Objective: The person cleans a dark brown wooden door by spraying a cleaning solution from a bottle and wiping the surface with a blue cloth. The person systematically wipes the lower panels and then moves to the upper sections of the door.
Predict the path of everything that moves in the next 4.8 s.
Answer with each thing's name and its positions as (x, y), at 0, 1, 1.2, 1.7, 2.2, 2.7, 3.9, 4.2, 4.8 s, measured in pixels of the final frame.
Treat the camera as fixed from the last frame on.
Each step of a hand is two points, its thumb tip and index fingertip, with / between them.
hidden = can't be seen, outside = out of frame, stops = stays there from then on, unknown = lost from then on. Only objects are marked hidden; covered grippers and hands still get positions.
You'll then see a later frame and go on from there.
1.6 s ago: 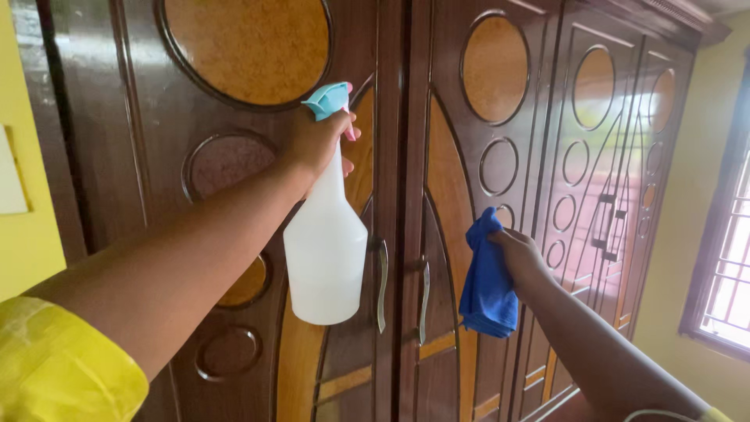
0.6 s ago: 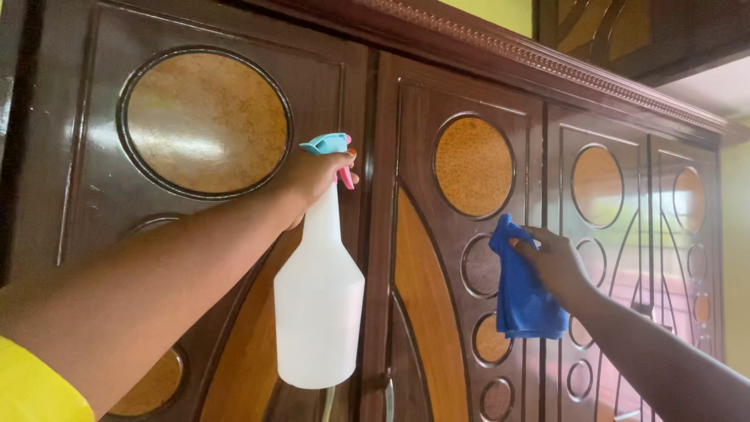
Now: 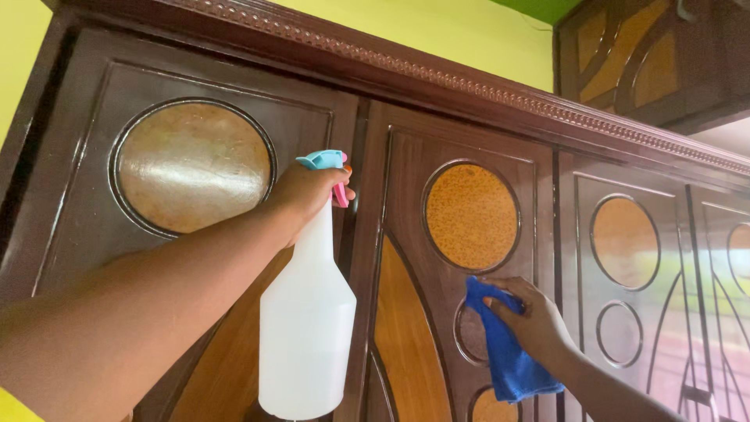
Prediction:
white spray bottle with blue and pink trigger: (308, 307) (302, 302) (305, 301) (340, 286) (373, 267) (393, 283) (458, 302) (358, 307) (259, 330)
blue cloth: (509, 345) (482, 300) (482, 300) (537, 297) (558, 305) (558, 308) (555, 310) (549, 311) (539, 312)
left hand: (347, 172)/(349, 166) (349, 174)/(355, 174) (352, 173)/(359, 173) (396, 143)/(390, 158) (433, 128)/(420, 145) (446, 148)/(433, 164) (497, 207)/(489, 202) (408, 199)/(407, 190) (293, 229)/(307, 225)
right hand: (490, 304)/(488, 283) (446, 291)/(455, 255) (450, 292)/(448, 259) (503, 286)/(503, 257) (524, 296)/(528, 266) (526, 302)/(528, 273) (522, 304)/(523, 275) (516, 304)/(514, 275) (515, 296)/(504, 266)

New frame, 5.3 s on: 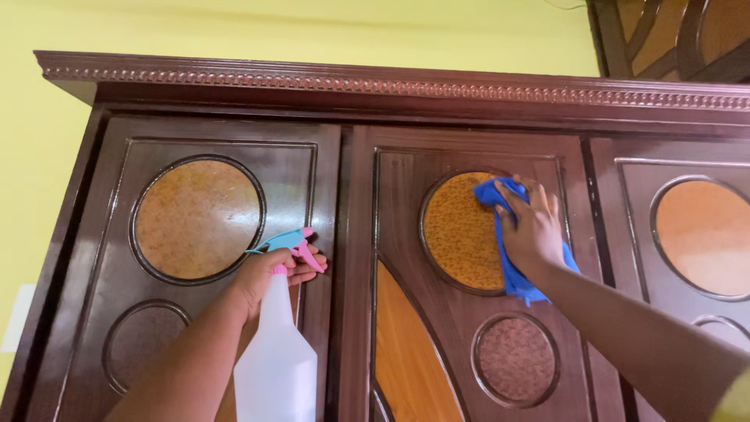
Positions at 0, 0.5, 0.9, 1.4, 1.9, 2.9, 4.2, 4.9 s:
white spray bottle with blue and pink trigger: (277, 361) (277, 357) (271, 359) (258, 340) (256, 330) (261, 332) (270, 330) (273, 330)
blue cloth: (523, 238) (419, 227) (508, 200) (585, 240) (586, 204) (585, 219) (561, 182) (542, 187)
left hand: (291, 263)/(312, 244) (293, 261)/(311, 239) (293, 258)/(311, 243) (292, 238)/(313, 232) (291, 236)/(310, 222) (287, 236)/(307, 216) (291, 235)/(312, 222) (293, 235)/(314, 220)
right hand: (500, 210)/(496, 183) (394, 204)/(381, 179) (477, 178)/(461, 155) (562, 208)/(552, 183) (570, 169)/(555, 152) (573, 181)/(566, 166) (553, 142)/(553, 130) (515, 163)/(497, 151)

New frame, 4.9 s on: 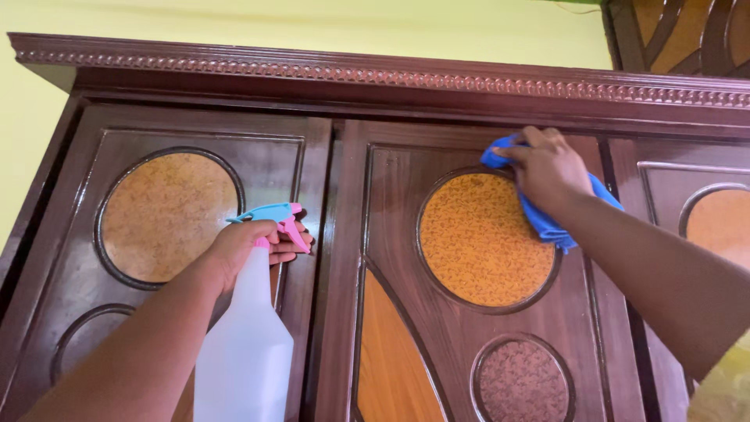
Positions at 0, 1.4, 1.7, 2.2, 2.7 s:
blue cloth: (548, 193) (467, 179) (423, 172) (383, 193) (411, 177)
right hand: (518, 167)/(499, 154) (447, 142)/(437, 127) (404, 131)/(387, 121) (355, 168)/(334, 157) (384, 141)/(368, 132)

